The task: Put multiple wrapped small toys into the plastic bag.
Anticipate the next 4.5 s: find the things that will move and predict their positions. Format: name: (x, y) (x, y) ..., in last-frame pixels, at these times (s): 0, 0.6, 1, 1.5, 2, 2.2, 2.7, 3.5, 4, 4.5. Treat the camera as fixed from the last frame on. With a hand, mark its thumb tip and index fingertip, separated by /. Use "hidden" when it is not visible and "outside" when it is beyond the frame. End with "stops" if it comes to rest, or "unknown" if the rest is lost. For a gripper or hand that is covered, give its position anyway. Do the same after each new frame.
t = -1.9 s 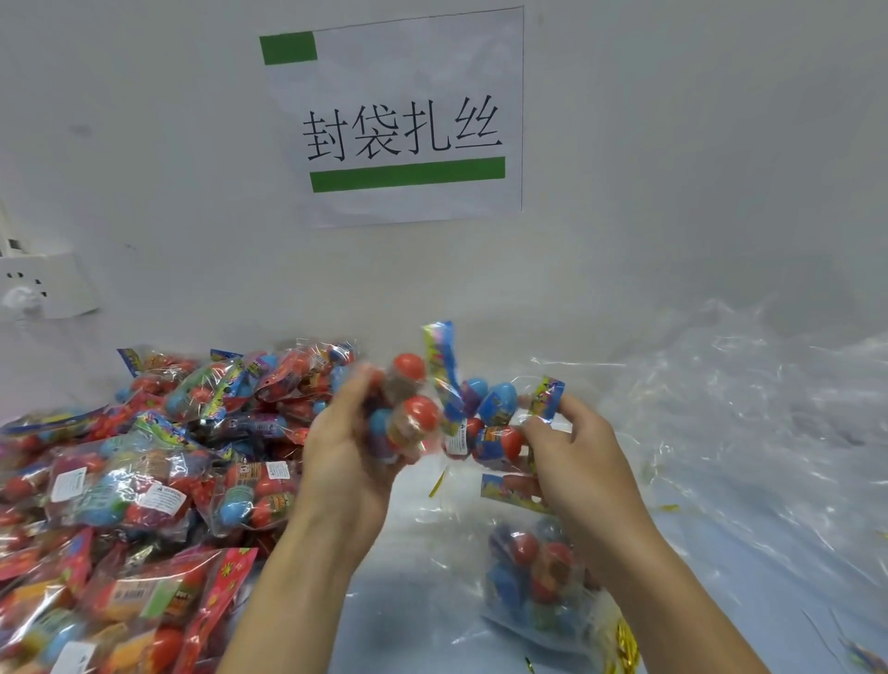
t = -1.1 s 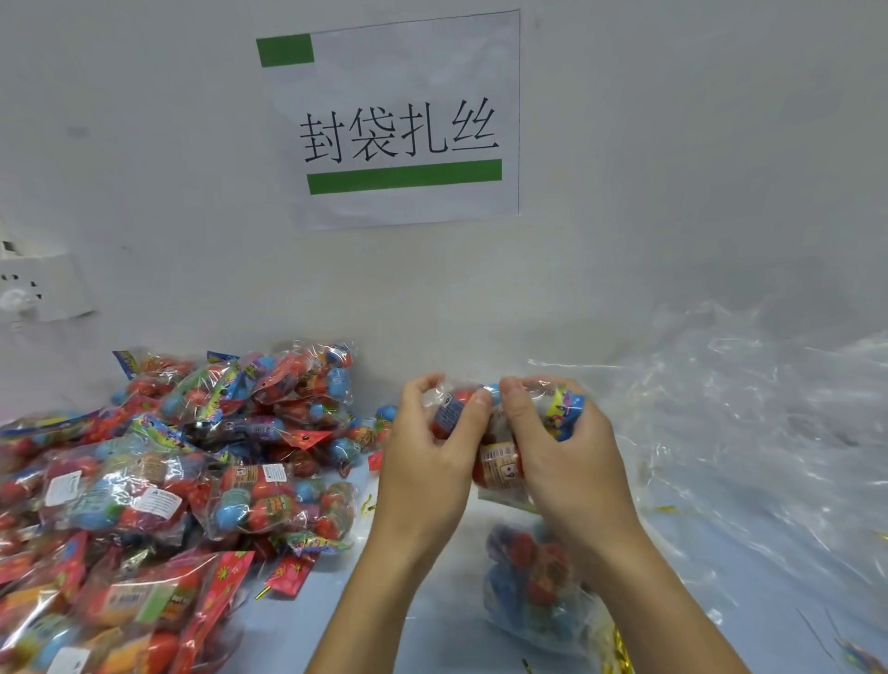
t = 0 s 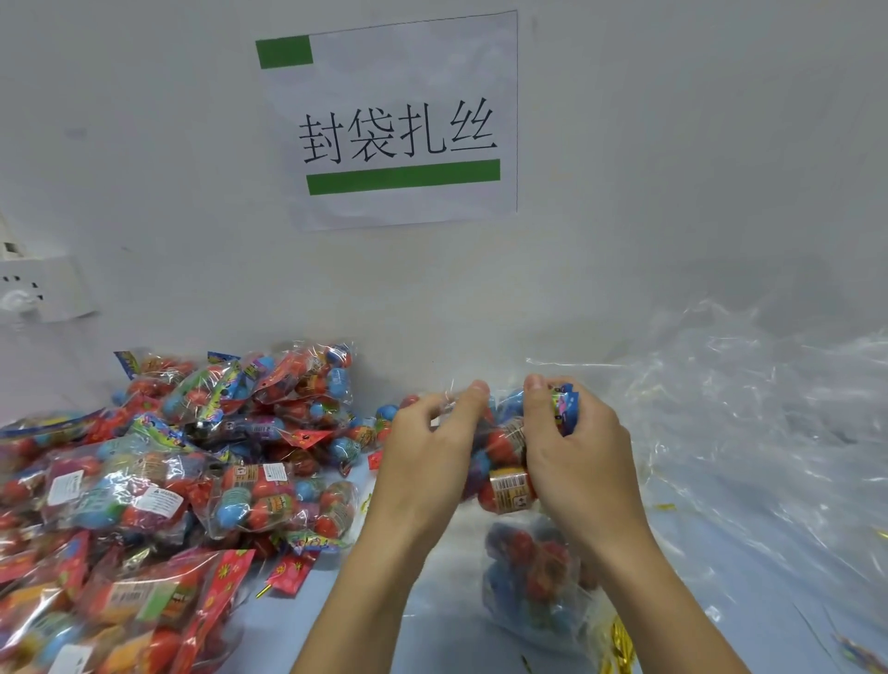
bunch of wrapped toy egg packets: (505, 447) (487, 434) (521, 411) (692, 361) (637, 374) (616, 377) (606, 382) (614, 376) (615, 379) (664, 361)
clear plastic bag with toys: (531, 570) (531, 570) (531, 570) (528, 549) (492, 562) (483, 569) (466, 570) (454, 565) (439, 562) (468, 539)
left hand: (480, 377)/(489, 427) (431, 363)/(447, 420) (428, 364)/(449, 389) (451, 467)/(471, 446) (503, 464)/(485, 377) (472, 446)/(466, 419) (404, 439)/(401, 458) (381, 435)/(391, 403) (364, 410)/(328, 432) (503, 390)/(514, 394)
right hand: (533, 371)/(525, 420) (466, 401)/(459, 400) (499, 392)/(504, 387) (696, 321)/(683, 335) (631, 341)/(615, 355) (605, 347)/(592, 357) (593, 348)/(585, 356) (602, 345)/(593, 352) (603, 348)/(595, 351) (657, 329)/(650, 344)

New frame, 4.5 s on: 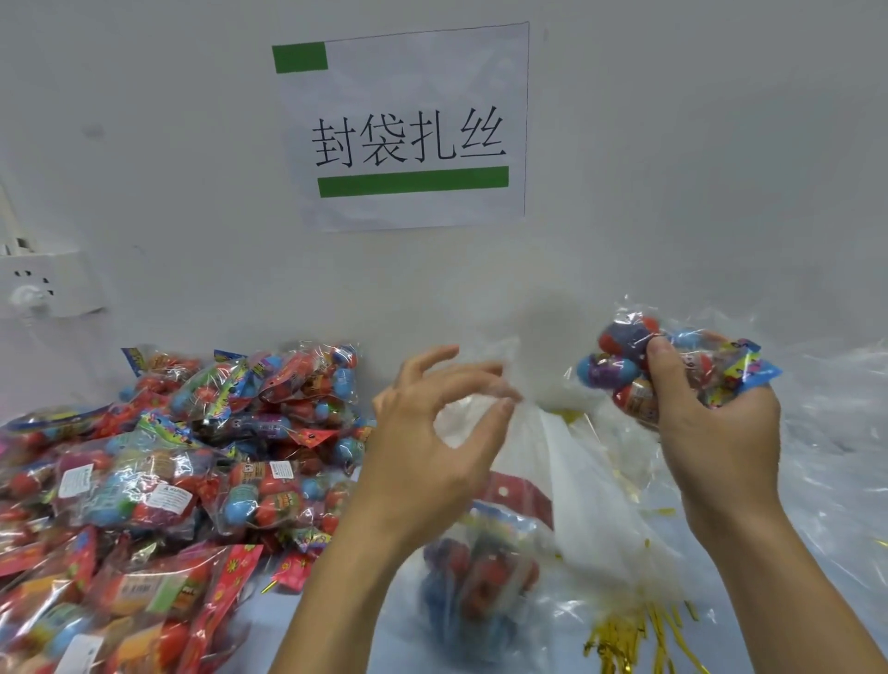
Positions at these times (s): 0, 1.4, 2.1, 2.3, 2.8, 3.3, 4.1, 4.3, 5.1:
bunch of wrapped toy egg packets: (669, 367) (543, 396) (559, 407) (531, 439) (555, 425) (525, 447) hidden hidden (499, 486)
clear plastic bag with toys: (479, 535) (484, 555) (484, 542) (475, 551) (489, 536) (483, 543) (503, 564) (501, 560) (497, 535)
left hand: (513, 392)/(523, 396) (481, 424)/(481, 439) (518, 409)/(527, 433) (485, 397)/(495, 418) (470, 372)/(485, 376) (487, 375)/(488, 408) (573, 421)/(553, 447) (594, 423)/(566, 450) (462, 421)/(483, 429)
right hand: (663, 335)/(655, 350) (515, 400)/(535, 353) (526, 390)/(541, 414) (489, 425)/(500, 455) (533, 397)/(536, 405) (485, 441)/(484, 461) (506, 468)/(482, 473) (490, 490)/(475, 485) (491, 425)/(489, 471)

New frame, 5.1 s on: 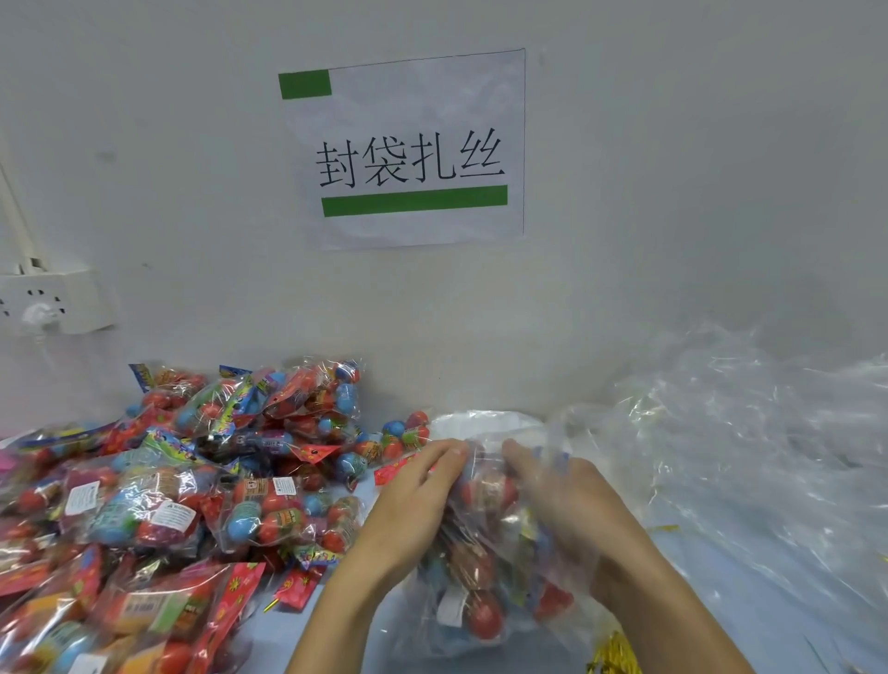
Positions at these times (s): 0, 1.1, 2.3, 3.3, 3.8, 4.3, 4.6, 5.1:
bunch of wrapped toy egg packets: (499, 503) (535, 514) (460, 543) (486, 553) (496, 559) (514, 559) (496, 567) (490, 584)
clear plastic bag with toys: (497, 553) (538, 555) (473, 536) (502, 531) (514, 547) (529, 565) (511, 568) (509, 591)
left hand: (463, 438)/(483, 446) (526, 423)/(550, 441) (402, 416)/(438, 452) (403, 421)/(413, 455) (427, 420)/(436, 457) (496, 414)/(499, 443) (408, 479)/(437, 480) (443, 491)/(476, 507)
right hand: (491, 442)/(490, 487) (504, 435)/(516, 509) (572, 415)/(552, 413) (542, 444)/(536, 457) (613, 433)/(601, 383) (570, 465)/(565, 502) (507, 510)/(497, 517) (470, 530)/(498, 541)

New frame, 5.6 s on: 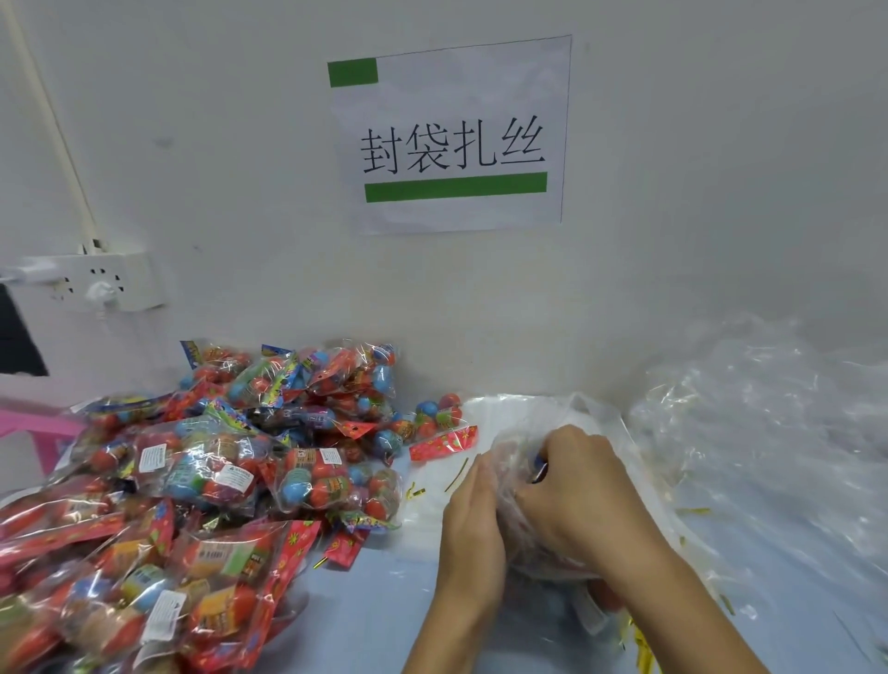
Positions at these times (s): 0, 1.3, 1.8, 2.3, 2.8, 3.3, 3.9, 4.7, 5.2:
bunch of wrapped toy egg packets: (520, 531) (528, 528) (545, 535) (539, 538) (539, 534) (542, 527) (525, 531) (541, 543) (533, 540)
clear plastic bag with toys: (538, 549) (542, 546) (555, 556) (550, 558) (550, 548) (546, 544) (534, 517) (554, 514) (549, 508)
left hand: (494, 449)/(530, 447) (458, 464)/(497, 476) (485, 463)/(511, 483) (479, 465)/(513, 478) (472, 462)/(509, 469) (453, 457)/(486, 475) (507, 452)/(494, 408) (506, 356)/(536, 370) (465, 340)/(498, 364)
right hand: (509, 458)/(542, 484) (557, 492)/(593, 497) (587, 482)/(604, 503) (580, 507)/(580, 513) (572, 488)/(580, 506) (574, 420)/(542, 417) (562, 469)/(558, 437) (573, 413)/(559, 418) (630, 348)/(654, 357)

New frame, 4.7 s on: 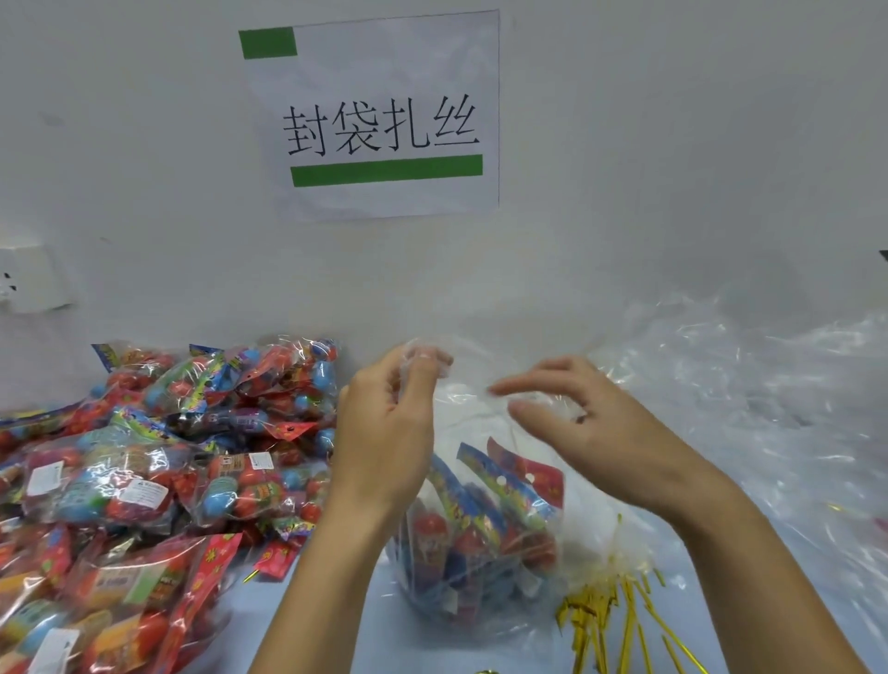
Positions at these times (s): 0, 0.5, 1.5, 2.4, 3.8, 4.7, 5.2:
bunch of wrapped toy egg packets: (465, 539) (457, 536) (470, 550) (463, 564) (501, 486) (481, 483) (480, 507)
clear plastic bag with toys: (479, 507) (475, 501) (484, 510) (473, 535) (522, 492) (486, 478) (484, 498)
left hand: (428, 345)/(462, 359) (388, 330)/(425, 354) (407, 461)/(408, 370) (501, 448)/(498, 438) (468, 394)/(467, 377) (467, 421)/(483, 416) (471, 441)/(518, 466)
right hand: (501, 401)/(487, 407) (554, 331)/(578, 340) (592, 382)/(583, 336) (443, 520)/(425, 467) (530, 413)/(494, 401) (502, 399)/(467, 403) (497, 415)/(456, 439)

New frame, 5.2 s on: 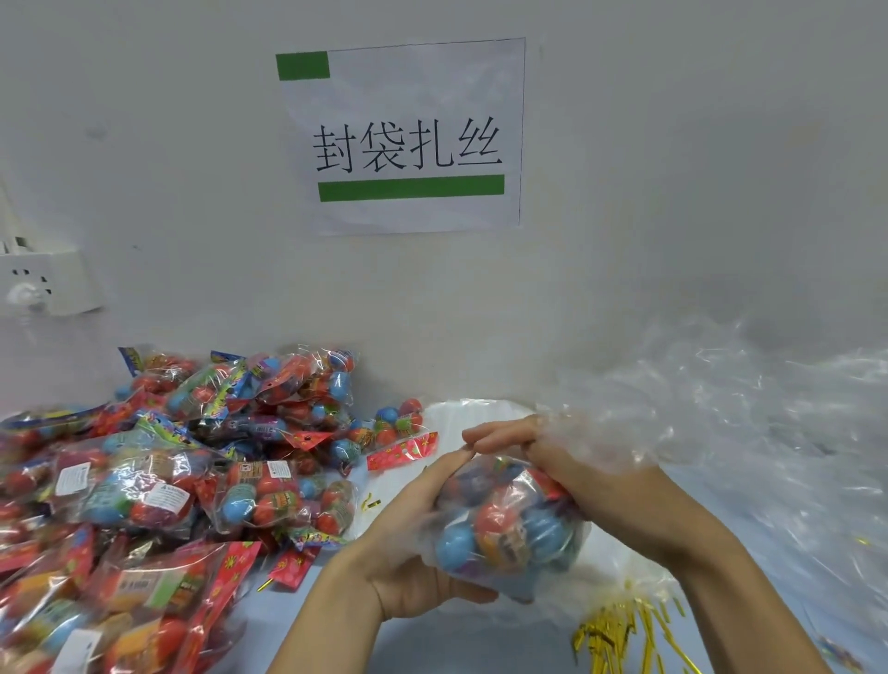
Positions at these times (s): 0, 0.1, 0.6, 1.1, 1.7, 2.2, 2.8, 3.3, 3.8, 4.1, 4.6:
bunch of wrapped toy egg packets: (502, 525) (510, 508) (521, 439) (495, 476) (515, 480) (504, 490) (515, 523) (465, 582) (450, 558) (465, 555) (464, 559)
clear plastic bag with toys: (506, 517) (514, 501) (523, 439) (498, 476) (518, 477) (506, 490) (529, 527) (479, 568) (464, 551) (479, 545) (478, 547)
left hand: (491, 458)/(536, 485) (475, 442)/(538, 482) (550, 475)/(490, 394) (474, 408)/(529, 446) (457, 425)/(523, 476) (508, 451)/(514, 426) (507, 442)/(458, 425) (470, 426)/(486, 431) (449, 395)/(445, 415) (490, 415)/(493, 436) (475, 420)/(507, 432)
right hand: (519, 433)/(479, 456) (531, 421)/(490, 436) (550, 412)/(533, 407) (528, 428)/(500, 447) (547, 420)/(517, 417) (521, 423)/(489, 432) (522, 410)/(484, 440) (443, 475)/(456, 532) (451, 450)/(438, 475) (467, 435)/(457, 450) (469, 435)/(459, 434)

